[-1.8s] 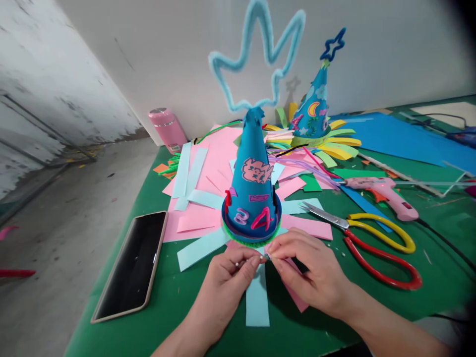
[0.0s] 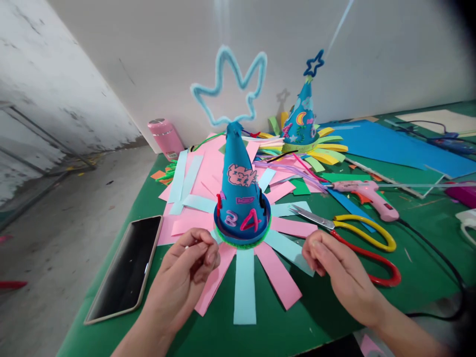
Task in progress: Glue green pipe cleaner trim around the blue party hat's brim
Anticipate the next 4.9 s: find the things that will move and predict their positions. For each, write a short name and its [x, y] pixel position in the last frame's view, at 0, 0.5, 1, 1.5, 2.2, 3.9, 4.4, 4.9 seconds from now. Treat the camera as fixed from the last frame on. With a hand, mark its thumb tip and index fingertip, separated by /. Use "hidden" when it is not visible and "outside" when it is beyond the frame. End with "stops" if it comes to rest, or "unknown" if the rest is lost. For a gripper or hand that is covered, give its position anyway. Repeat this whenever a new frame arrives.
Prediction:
pink hot glue gun: [364, 191] [364, 191] [364, 191] [364, 191] [365, 192] hidden [303, 248] [301, 248]
left hand: [211, 243]/[210, 244] [250, 247]/[239, 280] [266, 262]/[269, 272] [262, 261]/[264, 271] [263, 269]/[270, 274] [263, 289]/[268, 297] [263, 295]/[267, 301] [263, 298]/[266, 302]
right hand: [314, 244]/[315, 265] [293, 250]/[292, 249] [266, 270]/[257, 262] [271, 272]/[256, 256] [374, 207]/[384, 198] unknown

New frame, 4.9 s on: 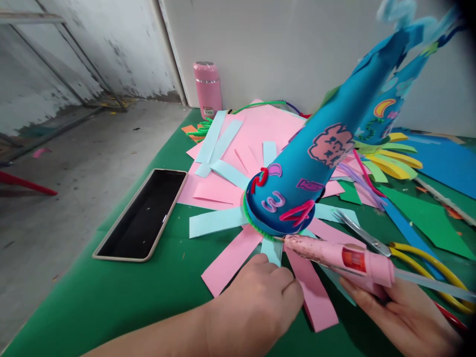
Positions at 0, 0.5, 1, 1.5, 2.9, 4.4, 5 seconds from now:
left hand: [288, 303]/[289, 308] [290, 303]/[287, 309] [290, 300]/[288, 308] [290, 302]/[289, 311] [291, 302]/[288, 310] [358, 345]/[371, 346] [330, 313]/[350, 319]
right hand: [346, 285]/[333, 255] [345, 281]/[328, 252] [347, 283]/[330, 253] [346, 284]/[333, 259] [347, 286]/[336, 264] [340, 282]/[313, 258] [330, 268]/[317, 249]

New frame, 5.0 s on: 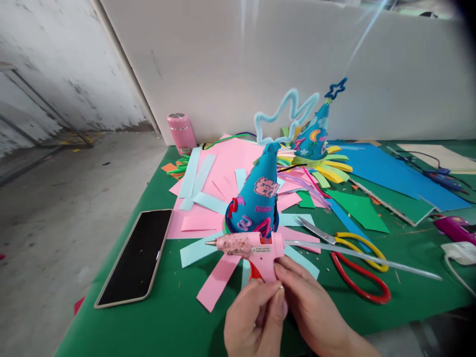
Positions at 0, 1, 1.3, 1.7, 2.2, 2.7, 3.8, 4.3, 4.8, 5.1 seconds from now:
pink hot glue gun: [259, 253] [257, 247] [254, 246] [254, 244] [270, 235] [265, 236] [244, 264] [243, 271] [246, 268] [246, 267]
left hand: [280, 292]/[286, 291] [257, 275]/[262, 272] [258, 277]/[263, 283] [256, 284]/[256, 281] [246, 276]/[251, 280] [248, 281]/[250, 279] [262, 298]/[262, 289] unknown
right hand: [276, 264]/[272, 254] [270, 254]/[261, 241] [268, 255]/[259, 242] [267, 253]/[259, 244] [283, 246]/[276, 236] [278, 249]/[273, 241] [291, 251]/[283, 248] [290, 255]/[288, 258] [291, 248]/[289, 261] [287, 249]/[284, 253]

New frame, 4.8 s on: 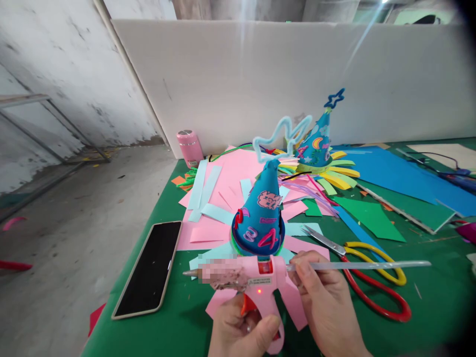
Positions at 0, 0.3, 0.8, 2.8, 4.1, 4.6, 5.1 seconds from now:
pink hot glue gun: [253, 281] [253, 279] [256, 277] [405, 255] [376, 267] [377, 273] [374, 273]
right hand: [296, 261]/[295, 273] [293, 261]/[290, 265] [294, 262]/[291, 265] [391, 272]/[383, 271] [368, 282]/[349, 267] [368, 289]/[351, 274] [365, 296]/[350, 278]

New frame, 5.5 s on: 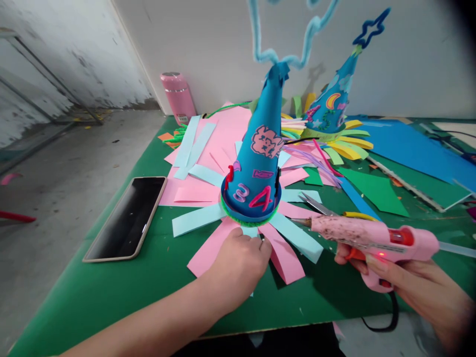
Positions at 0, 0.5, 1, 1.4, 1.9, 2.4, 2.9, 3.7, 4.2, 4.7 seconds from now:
pink hot glue gun: [377, 243] [377, 244] [373, 243] [378, 244] [366, 242] [366, 241] [364, 240] [311, 240] [306, 236] [307, 236]
left hand: [253, 253]/[258, 260] [256, 259]/[260, 264] [250, 256]/[262, 248] [296, 259]/[291, 269] [293, 258]/[290, 267] [292, 260]/[292, 269] [289, 265]/[290, 272] [234, 234]/[240, 240] stops
right hand: [360, 264]/[341, 245] [363, 265]/[342, 246] [358, 255]/[341, 248] [362, 256]/[338, 241] [353, 252]/[336, 247] [351, 252]/[331, 250] [348, 251]/[331, 251] [304, 261]/[289, 235] [301, 256]/[288, 245] [303, 255]/[293, 248]

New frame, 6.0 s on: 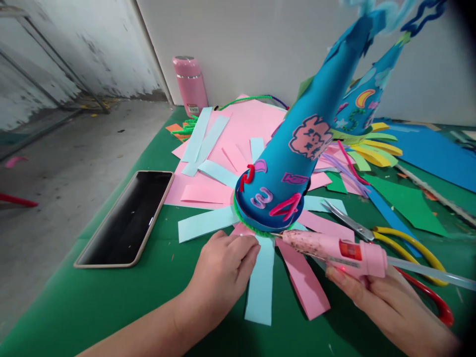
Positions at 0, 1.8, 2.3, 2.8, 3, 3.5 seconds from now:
pink hot glue gun: [341, 255] [407, 214] stops
left hand: [253, 245]/[257, 251] [288, 263]/[284, 273] [296, 282]/[288, 295] [265, 258]/[270, 271] [258, 255]/[265, 252] [251, 264]/[266, 249]
right hand: [333, 278]/[320, 265] [380, 271]/[378, 254] [299, 295]/[290, 288] [289, 252]/[282, 248] [281, 246]/[276, 243] [275, 239]/[272, 238]

